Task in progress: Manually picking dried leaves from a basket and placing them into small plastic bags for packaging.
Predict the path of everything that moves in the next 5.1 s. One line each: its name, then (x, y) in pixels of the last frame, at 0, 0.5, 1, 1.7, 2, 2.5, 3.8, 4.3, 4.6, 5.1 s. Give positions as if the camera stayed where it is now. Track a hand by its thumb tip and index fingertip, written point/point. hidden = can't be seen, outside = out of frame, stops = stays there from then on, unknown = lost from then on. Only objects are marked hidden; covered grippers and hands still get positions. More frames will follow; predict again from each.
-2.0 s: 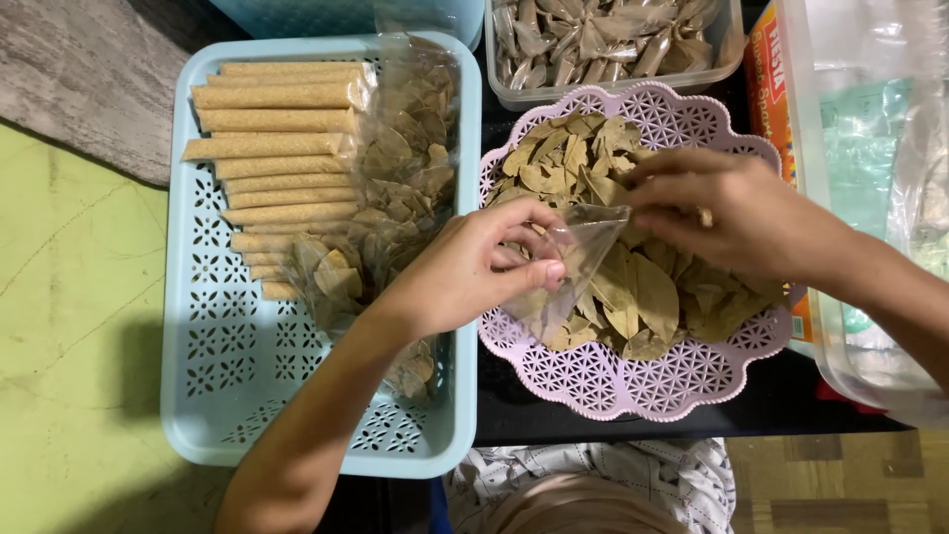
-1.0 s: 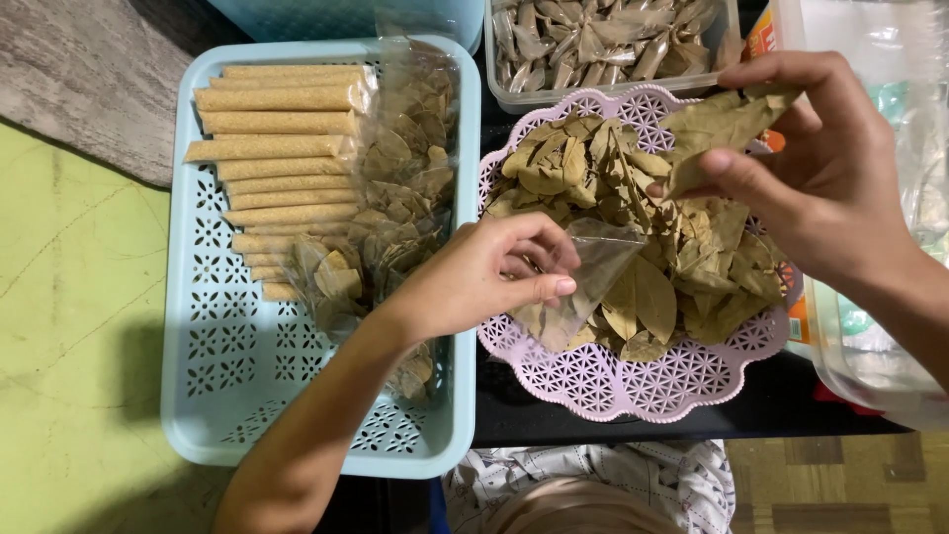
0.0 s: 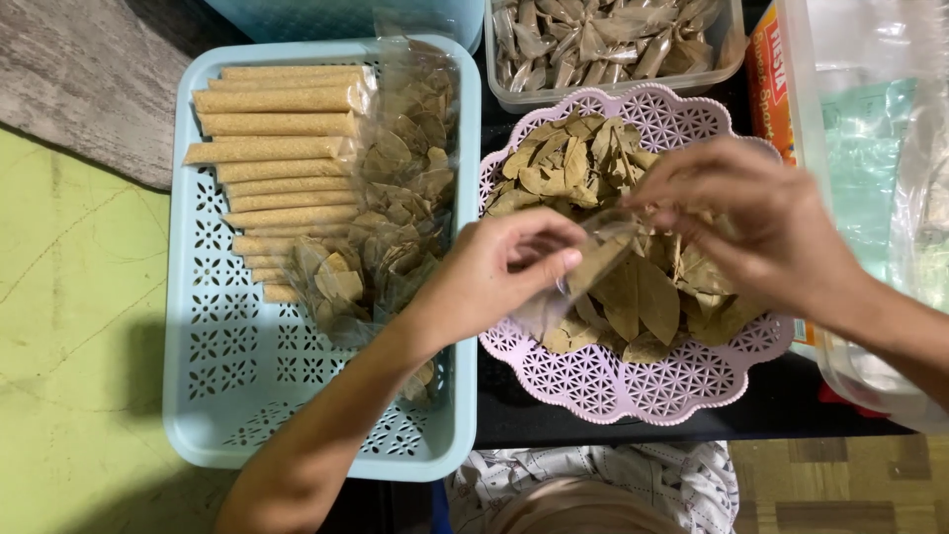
small clear plastic bag: (578, 270) (567, 248) (570, 247) (589, 260) (591, 260) (598, 261) (577, 233) (569, 236) stops
dried bay leaf: (598, 263) (582, 238) (585, 237) hidden hidden hidden hidden hidden hidden hidden
dried bay leaf: hidden hidden (713, 164) (705, 170) (652, 220) (705, 161) hidden hidden hidden hidden
left hand: (573, 267)/(585, 258) (559, 238)/(568, 213) (556, 247)/(568, 224) (570, 271)/(578, 250) (577, 263)/(589, 247) (585, 267)/(597, 244) (558, 231)/(573, 211) stops
right hand: (668, 212)/(634, 202) (640, 300)/(628, 248) (703, 198)/(703, 174) (711, 182)/(716, 151) (673, 223)/(638, 228) (706, 180)/(748, 92) (678, 206)/(649, 187) (647, 330)/(615, 256) (652, 337)/(620, 256) (654, 262)/(633, 195)

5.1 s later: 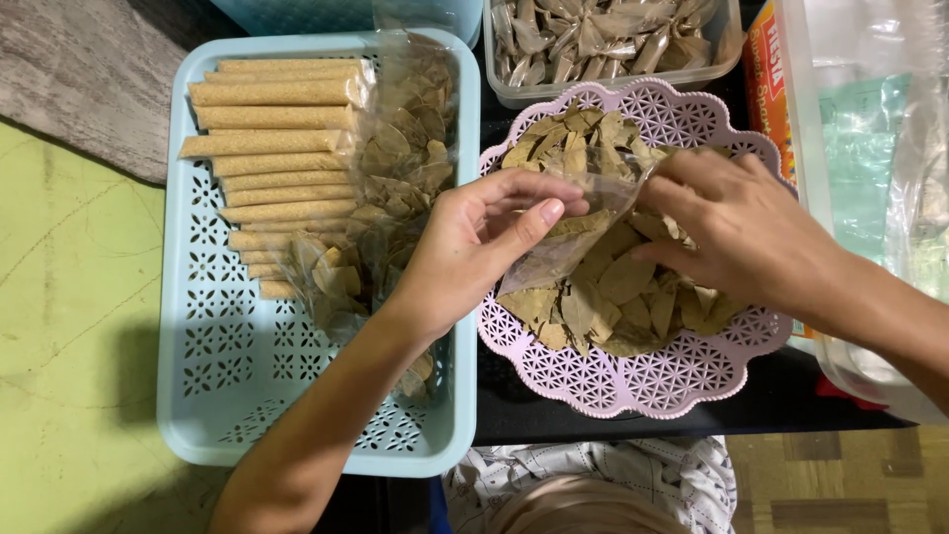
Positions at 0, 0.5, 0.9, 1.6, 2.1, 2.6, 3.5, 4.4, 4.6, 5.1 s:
small clear plastic bag: (571, 230) (569, 231) (584, 246) (609, 258) (584, 237) (582, 206) (580, 214) (592, 243) (596, 248) (603, 254)
dried bay leaf: hidden hidden (721, 158) (650, 221) hidden hidden hidden hidden hidden hidden
long dried bay leaf: hidden hidden hidden hidden hidden hidden hidden (768, 158) (720, 194) (674, 209)
left hand: (558, 219)/(575, 202) (556, 220)/(574, 201) (570, 247)/(583, 233) (598, 267)/(609, 231) (574, 234)/(591, 217) (549, 216)/(564, 184) (550, 219)/(565, 187) (567, 250)/(584, 222) (573, 253)/(590, 214) (578, 261)/(598, 225)
right hand: (653, 256)/(631, 189) (632, 298)/(631, 279) (717, 160)/(776, 64) (683, 221)/(678, 197) (702, 177)/(670, 178) (631, 271)/(595, 242) (642, 228)/(630, 207) (762, 185)/(865, 77) (740, 212)/(822, 154) (712, 215)/(747, 190)

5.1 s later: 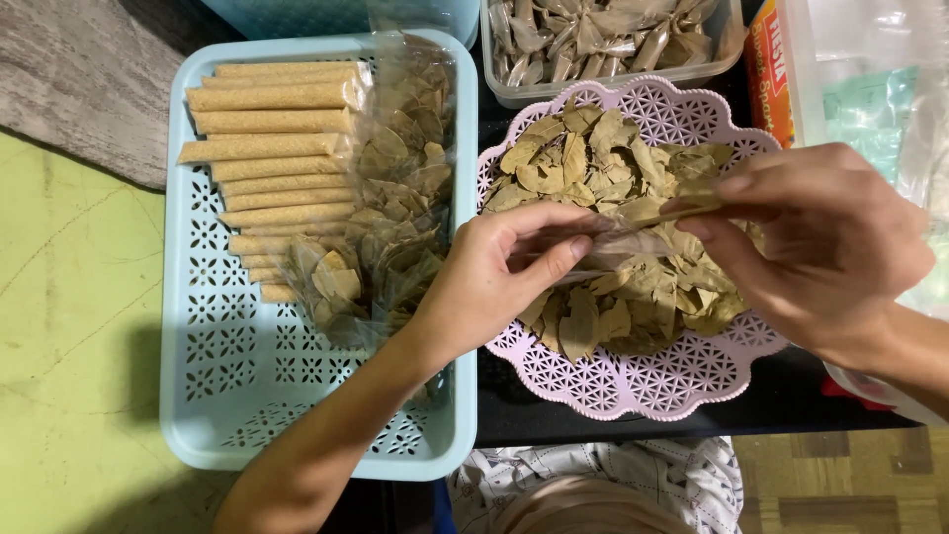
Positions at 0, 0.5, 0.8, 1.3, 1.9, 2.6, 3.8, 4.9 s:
small clear plastic bag: (603, 255) (596, 267) (590, 263) (586, 266) (588, 270) (587, 282) (604, 295) (605, 293)
long dried bay leaf: (675, 209) (626, 236) hidden hidden hidden hidden hidden hidden
left hand: (578, 262)/(598, 225) (581, 266)/(601, 238) (577, 251)/(593, 222) (576, 260)/(593, 232) (582, 255)/(603, 236) (582, 262)/(600, 243) (597, 268)/(615, 259) (600, 284)/(609, 253)
right hand: (714, 214)/(749, 189) (642, 250)/(644, 228) (645, 254)/(637, 222) (631, 279)/(619, 246) (636, 258)/(641, 227) (632, 279)/(627, 237) (656, 249)/(656, 240) (654, 233)/(629, 221)

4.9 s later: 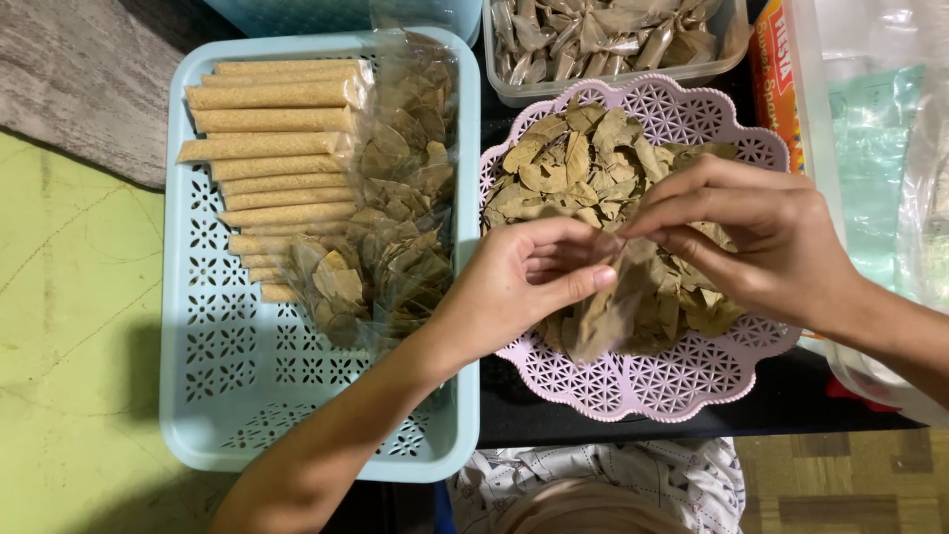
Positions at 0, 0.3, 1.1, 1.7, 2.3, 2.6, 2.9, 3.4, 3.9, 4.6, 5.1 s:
small clear plastic bag: (608, 294) (564, 234) (552, 216) (555, 224) (554, 218) (557, 217) (560, 224) (563, 236) (560, 235) (549, 232) (561, 244)
pink scalloped basket of dried leaves: (644, 248) (644, 248) (644, 248) (642, 228) (641, 223) (641, 223) (641, 223) (641, 231) (645, 276) (654, 317) (654, 317)
left hand: (604, 285)/(612, 254) (538, 215)/(549, 197) (528, 197)/(537, 171) (531, 203)/(544, 181) (526, 199)/(539, 174) (530, 203)/(542, 178) (535, 210)/(547, 185) (541, 218)/(552, 194) (540, 211)/(552, 184) (533, 209)/(545, 180) (549, 229)/(561, 199)
right hand: (658, 234)/(633, 221) (640, 226)/(609, 181) (622, 283)/(602, 251) (644, 281)/(567, 253) (656, 210)/(635, 158) (645, 198)/(640, 122) (672, 158)/(674, 96) (676, 149)/(659, 88) (749, 153)/(672, 86) (623, 260)/(594, 236) (628, 264)/(604, 239)

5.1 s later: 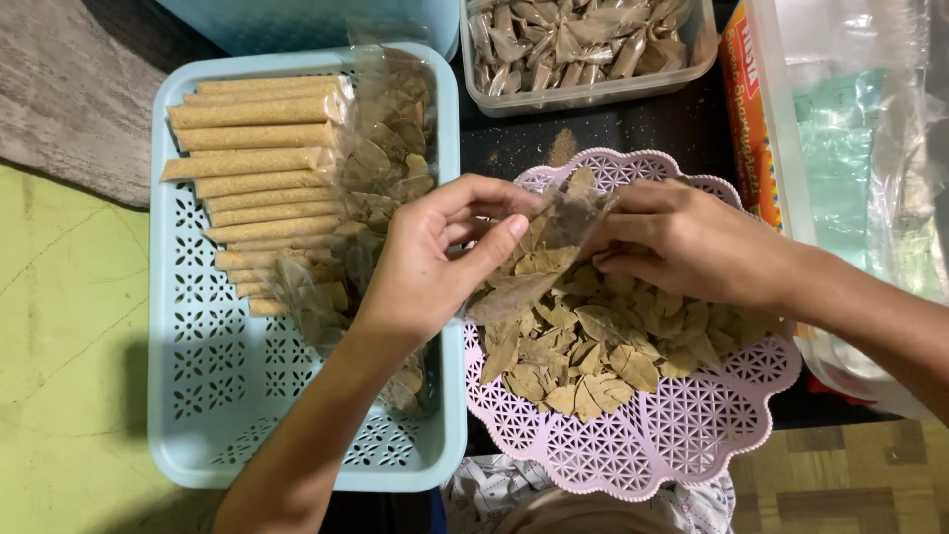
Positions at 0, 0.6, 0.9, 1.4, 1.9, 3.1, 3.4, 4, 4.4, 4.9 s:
small clear plastic bag: (537, 252) (539, 260) (558, 271) (564, 279) (561, 275) (563, 251) (548, 230) (572, 256) (574, 259) (579, 261)
dried bay leaf: hidden (604, 233) (635, 170) (639, 192) (604, 217) hidden hidden hidden hidden hidden
dried bay leaf: hidden hidden hidden hidden hidden hidden hidden (681, 149) (698, 171) (645, 204)
left hand: (525, 238)/(536, 209) (532, 247)/(542, 226) (552, 264)/(561, 238) (561, 268)/(576, 245) (557, 268)/(569, 243) (548, 274)/(553, 244) (537, 255)/(540, 226) (553, 280)/(561, 248) (555, 277)/(562, 245) (560, 285)/(570, 258)
right hand: (608, 269)/(583, 245) (618, 228)/(606, 224) (671, 159)/(662, 125) (671, 191)/(695, 152) (628, 233)/(632, 198) (651, 183)/(636, 147) (614, 240)/(600, 209) (688, 146)/(724, 103) (714, 166)/(771, 131) (668, 207)/(707, 190)

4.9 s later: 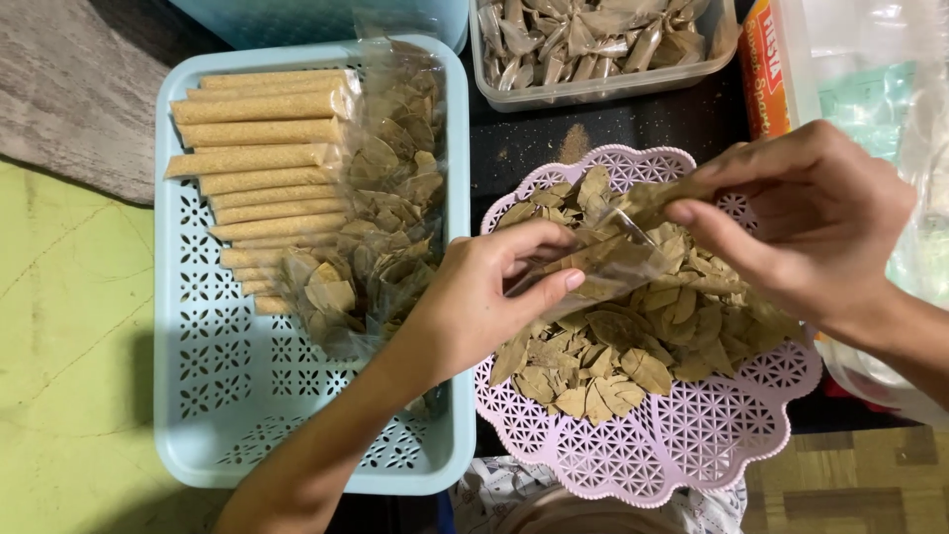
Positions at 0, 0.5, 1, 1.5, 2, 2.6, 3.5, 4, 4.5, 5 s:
small clear plastic bag: (593, 263) (589, 259) (598, 267) (605, 279) (549, 222) (571, 243) (581, 265) stops
dried bay leaf: (663, 203) (621, 232) hidden hidden hidden hidden hidden hidden hidden hidden
dried bay leaf: hidden hidden hidden hidden hidden hidden (673, 219) (698, 217) (664, 215) (660, 209)
left hand: (573, 287)/(584, 259) (572, 283)/(581, 248) (578, 294)/(589, 253) (582, 303)/(597, 274) (539, 244)/(545, 224) (557, 266)/(566, 224) (561, 284)/(575, 239) (563, 284)/(574, 236) (555, 288)/(575, 252) (563, 279)/(570, 235)
right hand: (687, 207)/(729, 189) (655, 225)/(648, 212) (653, 234)/(644, 202) (638, 236)/(626, 197) (620, 274)/(598, 241) (642, 230)/(623, 215) (703, 218)/(749, 197) (742, 201)/(820, 191) (701, 219)/(745, 222) (687, 213)/(732, 179)

